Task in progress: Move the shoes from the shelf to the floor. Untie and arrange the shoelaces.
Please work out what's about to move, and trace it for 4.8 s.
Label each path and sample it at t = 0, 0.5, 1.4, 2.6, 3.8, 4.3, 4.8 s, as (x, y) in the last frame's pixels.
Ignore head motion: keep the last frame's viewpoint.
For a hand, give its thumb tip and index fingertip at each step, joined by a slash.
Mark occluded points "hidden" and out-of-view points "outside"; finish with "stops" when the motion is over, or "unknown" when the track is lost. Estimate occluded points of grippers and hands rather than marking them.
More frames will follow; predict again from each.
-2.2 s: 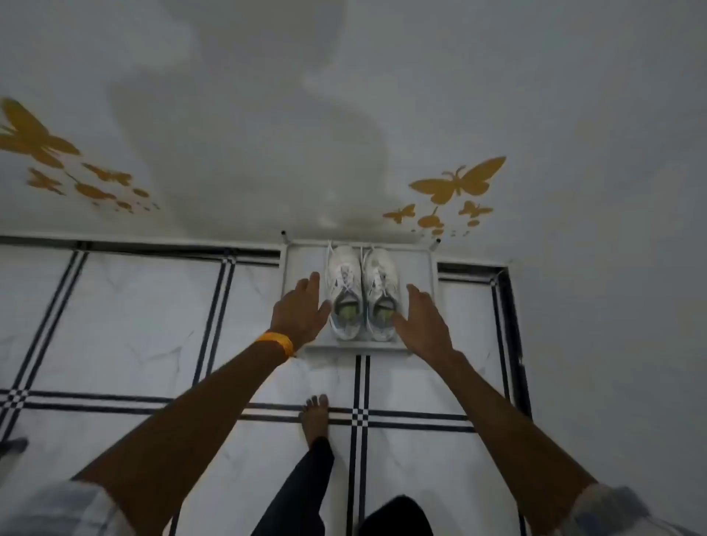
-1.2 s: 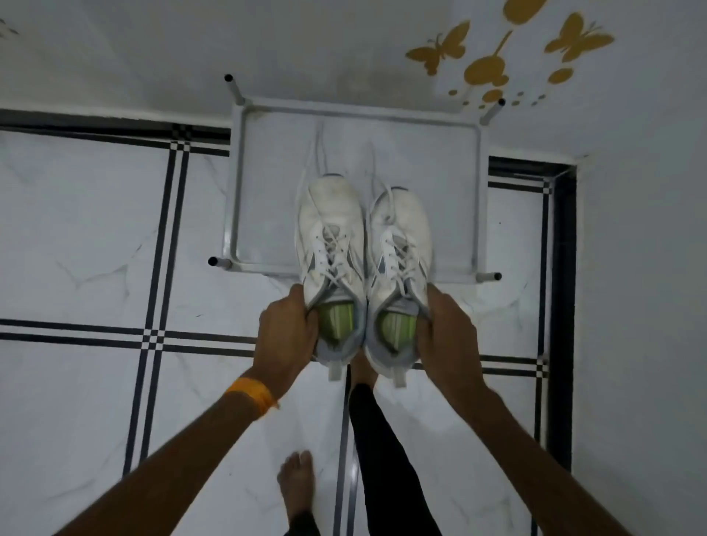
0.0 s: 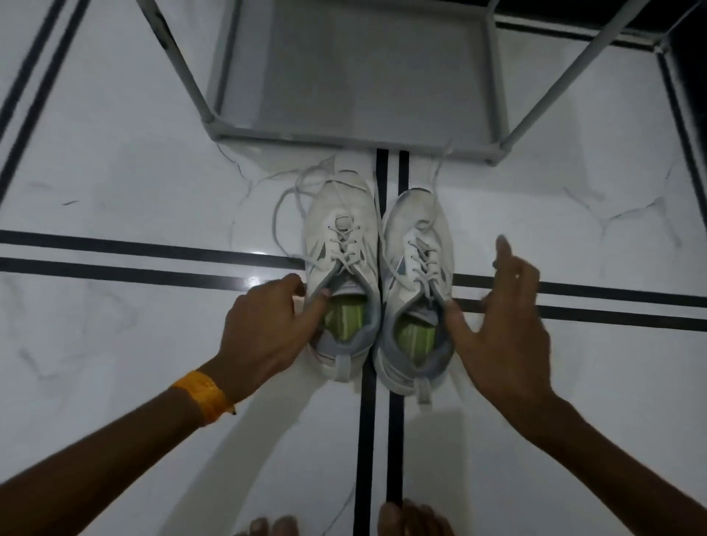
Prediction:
white and grey sneaker (left foot): (342, 274) (341, 289) (334, 309) (335, 331) (336, 324) (341, 287) (342, 293)
left hand: (324, 286)/(304, 298) (319, 258)/(317, 272) (320, 233)/(286, 258) (356, 122)/(359, 149) (348, 80)/(356, 147) (248, 251)/(229, 235) (327, 261)/(325, 263)
right hand: (450, 302)/(493, 245) (362, 267)/(364, 264) (377, 248)/(420, 258) (389, 57)/(377, 116) (370, 157)/(381, 163) (462, 238)/(471, 244) (366, 270)/(365, 275)

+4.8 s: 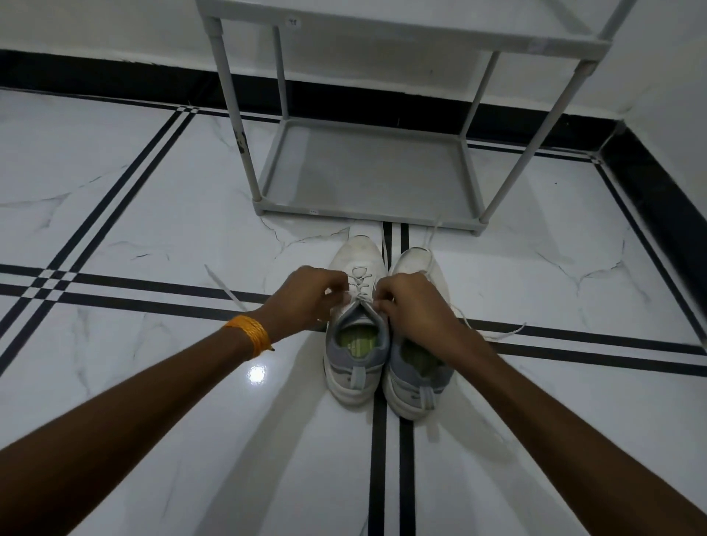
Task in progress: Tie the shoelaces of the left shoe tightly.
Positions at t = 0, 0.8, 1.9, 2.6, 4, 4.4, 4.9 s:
left hand: (345, 291)/(344, 294) (331, 294)/(321, 315) (367, 277)/(353, 258) (368, 283)/(354, 279) (319, 288)/(319, 281) (316, 289)/(314, 279) (352, 298)/(358, 287)
right hand: (376, 300)/(375, 304) (384, 297)/(385, 312) (365, 279)/(358, 271) (365, 288)/(361, 281) (401, 309)/(414, 316) (404, 308)/(415, 316) (352, 309)/(362, 296)

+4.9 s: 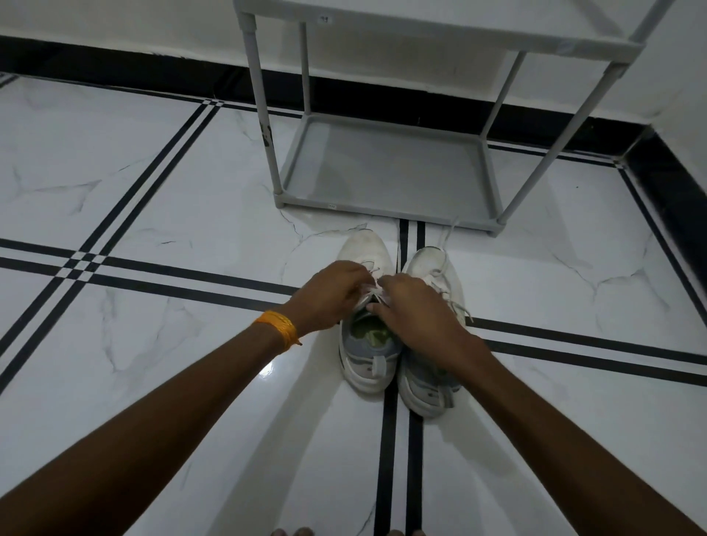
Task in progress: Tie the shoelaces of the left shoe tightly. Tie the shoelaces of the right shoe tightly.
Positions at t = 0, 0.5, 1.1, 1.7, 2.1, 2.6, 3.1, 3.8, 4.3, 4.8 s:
white and grey sneaker (left foot): (368, 313) (358, 318) (354, 311) (338, 309) stops
white and grey sneaker (right foot): (432, 332) (432, 332) (432, 332) (430, 327) (414, 317) (415, 315) (416, 316) (413, 321) (421, 322) (423, 327)
left hand: (368, 291)/(374, 281) (354, 304)/(358, 293) (331, 311)/(338, 287) (388, 287)/(395, 268) (391, 308)/(395, 305) (406, 298)/(394, 307) (408, 289)/(395, 300) (405, 308)/(384, 301) (443, 225)/(409, 238) (452, 250)/(436, 234)
right hand: (368, 301)/(378, 289) (388, 300)/(386, 307) (389, 303)/(383, 306) (445, 338)/(450, 315) (421, 320)/(435, 311) (455, 309)/(465, 313) (436, 305)/(440, 301) (424, 306)/(451, 313) (459, 220)/(483, 235) (442, 197)/(434, 190)

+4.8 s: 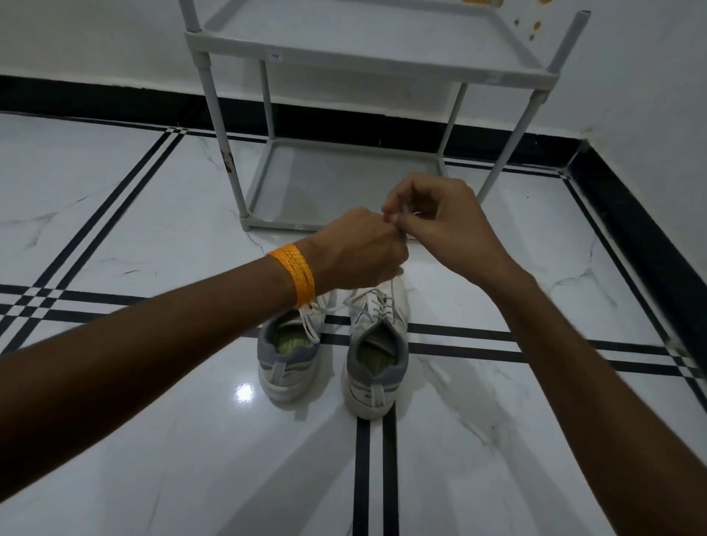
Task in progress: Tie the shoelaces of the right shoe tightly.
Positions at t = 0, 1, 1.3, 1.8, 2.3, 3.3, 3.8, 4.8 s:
left hand: (409, 264)/(395, 249) (404, 269)/(408, 247) (404, 239)/(393, 223) (405, 222)/(409, 241) (324, 272)/(313, 267) (336, 301)/(337, 301) (373, 315)/(373, 314) (363, 320)/(358, 314)
right hand: (393, 215)/(386, 209) (426, 162)/(410, 165) (433, 189)/(426, 184) (403, 231)/(406, 239) (467, 276)/(466, 285) (441, 313)/(422, 309) (400, 319)/(395, 314) (407, 327)/(410, 327)

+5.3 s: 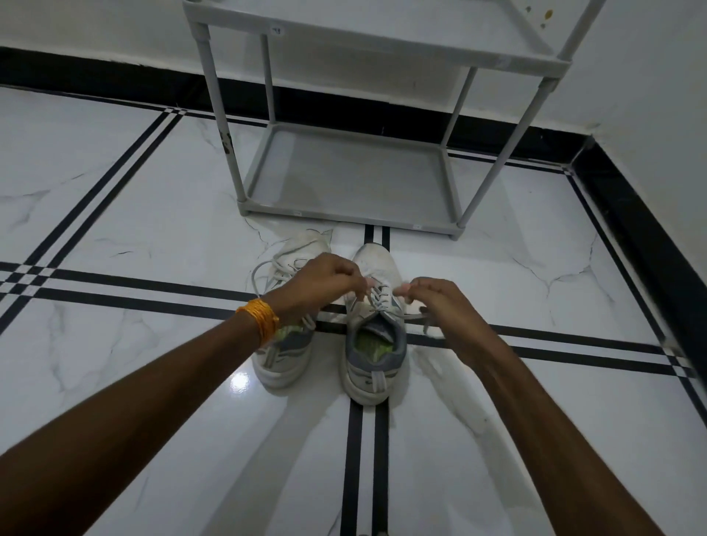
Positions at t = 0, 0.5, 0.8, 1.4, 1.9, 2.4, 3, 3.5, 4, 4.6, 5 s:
left hand: (369, 284)/(363, 298) (371, 281)/(358, 293) (381, 275)/(387, 286) (382, 274)/(388, 273) (394, 288)/(381, 263) (395, 274)/(384, 284) (390, 285)/(394, 280) (384, 272)/(389, 287) (386, 278)/(392, 283) (332, 279)/(339, 270) (331, 268)/(334, 259)
right hand: (401, 287)/(400, 308) (396, 321)/(412, 330) (403, 268)/(390, 272) (397, 269)/(396, 262) (393, 290)/(379, 273) (395, 286)/(403, 275) (397, 291)/(396, 281) (400, 292)/(402, 264) (391, 282)/(398, 289) (426, 331)/(430, 330) (426, 335)/(429, 334)

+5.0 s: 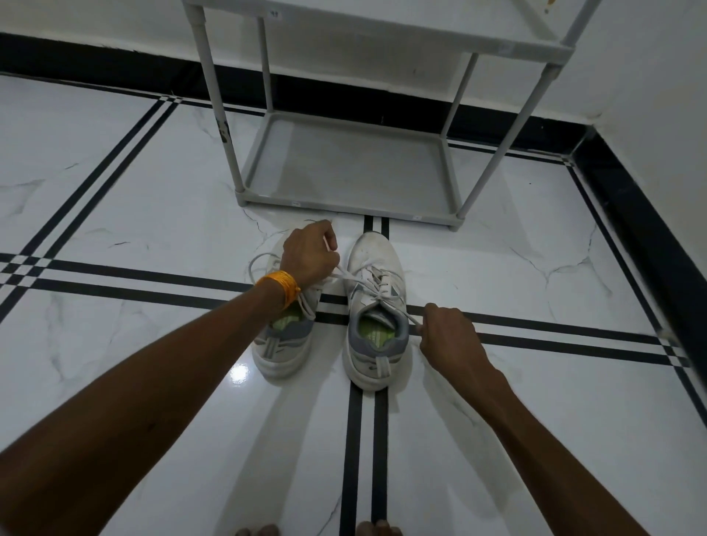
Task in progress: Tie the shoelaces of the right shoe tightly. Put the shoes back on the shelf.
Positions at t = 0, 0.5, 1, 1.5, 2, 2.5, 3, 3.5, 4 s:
white and grey sneaker (left foot): (288, 308) (288, 308) (288, 308) (288, 308) (288, 308) (291, 296) (314, 170) hidden outside
white and grey sneaker (right foot): (376, 311) (376, 312) (377, 313) (376, 313) (375, 311) (370, 310) (375, 236) outside outside
left hand: (330, 259)/(333, 250) (374, 288)/(379, 276) (373, 298)/(374, 288) (363, 297)/(374, 270) (367, 296)/(376, 269) (275, 308)/(266, 290) (287, 236)/(283, 225) outside outside
right hand: (425, 325)/(429, 324) (389, 296)/(398, 257) (399, 294)/(399, 299) (406, 292)/(401, 296) (408, 297)/(402, 298) (386, 315)/(396, 310) (402, 252)/(405, 232) outside outside

